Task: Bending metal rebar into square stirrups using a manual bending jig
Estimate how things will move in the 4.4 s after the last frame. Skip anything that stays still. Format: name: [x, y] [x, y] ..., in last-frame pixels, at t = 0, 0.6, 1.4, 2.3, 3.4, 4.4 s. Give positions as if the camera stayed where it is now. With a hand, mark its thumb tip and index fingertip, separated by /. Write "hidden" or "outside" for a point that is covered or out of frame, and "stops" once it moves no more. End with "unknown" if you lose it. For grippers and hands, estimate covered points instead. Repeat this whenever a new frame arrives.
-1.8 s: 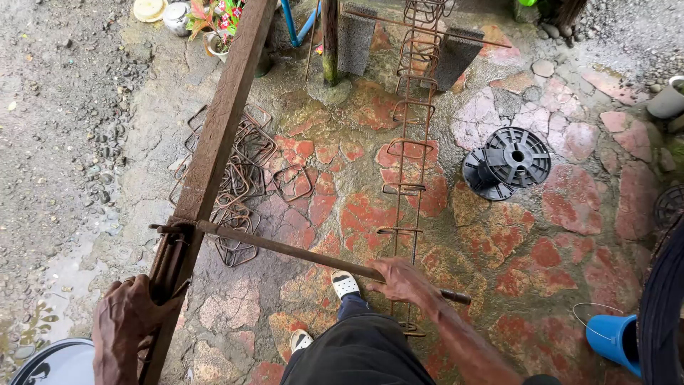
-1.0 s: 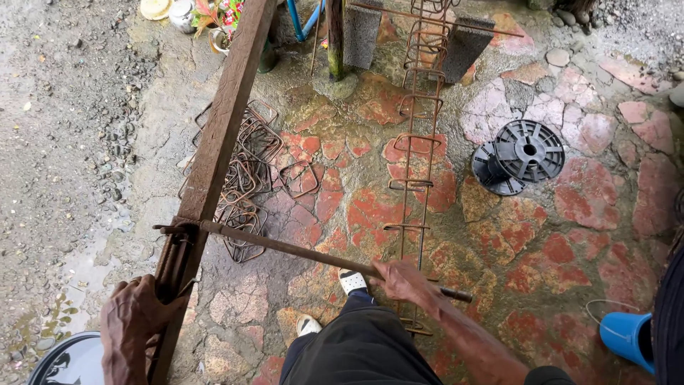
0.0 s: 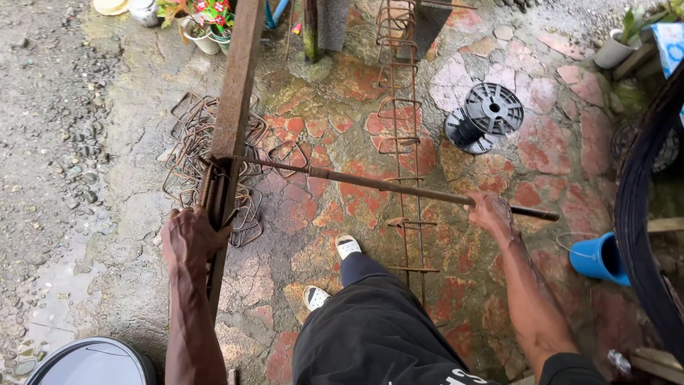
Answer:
long rusty metal pipe: [434, 195] [438, 201] [393, 196] [357, 184] [385, 187] [378, 182]
right hand: [470, 207]/[463, 203] [475, 217]/[466, 193] [422, 209]/[425, 188] [387, 200]/[390, 185] [406, 202]/[415, 199] [394, 203]/[398, 185]

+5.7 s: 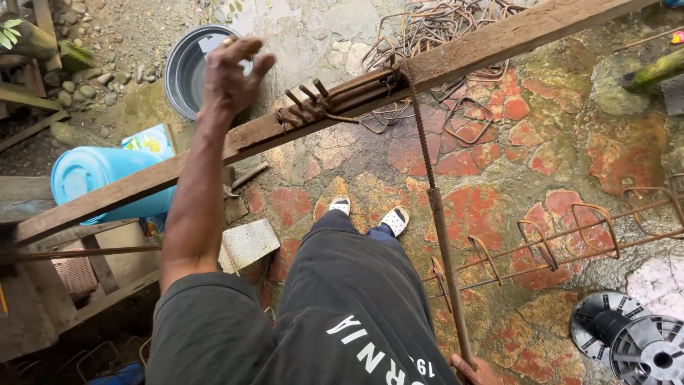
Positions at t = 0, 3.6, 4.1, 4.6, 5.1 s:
long rusty metal pipe: [453, 294] hidden [448, 261] [445, 216] [448, 215]
left hand: [275, 57]/[264, 43] [256, 150]/[235, 130] [257, 149]/[235, 131] [256, 148]/[235, 131] [328, 136]/[314, 80]

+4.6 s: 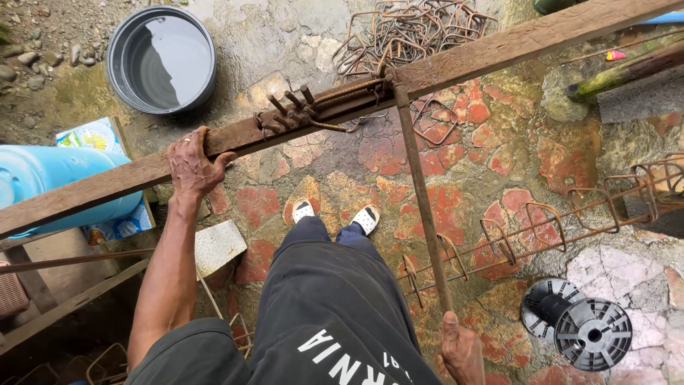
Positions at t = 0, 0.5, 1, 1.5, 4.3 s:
long rusty metal pipe: [427, 222] [433, 223] [427, 266] [417, 281] [429, 299]
bent ribbed rebar piece: [383, 81] [385, 81] [374, 101] [361, 116] [382, 90]
left hand: [234, 152]/[209, 133] [320, 146]/[307, 85] [320, 133]/[310, 108] [321, 134]/[315, 105] [325, 145]/[312, 114]
right hand: [448, 317]/[452, 351] [445, 310]/[443, 343] [434, 322]/[428, 348] [421, 318]/[413, 343] [450, 367]/outside

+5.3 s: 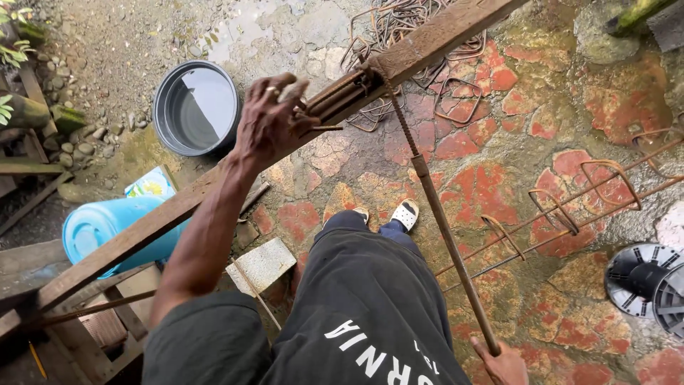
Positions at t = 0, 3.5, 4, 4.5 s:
left hand: [319, 121]/[304, 80] [331, 263]/[330, 266] [337, 247]/[336, 250] [349, 250]/[350, 253]

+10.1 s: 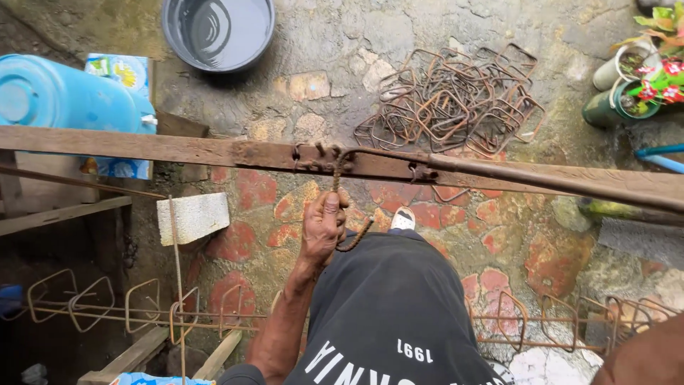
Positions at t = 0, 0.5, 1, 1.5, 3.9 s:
long rusty metal pipe: hidden hidden [564, 173] [549, 171] [586, 151]
left hand: [334, 194]/[347, 206] [333, 200]/[347, 209] [338, 198]/[350, 207] [329, 211]/[351, 212] [369, 241]/[338, 214]

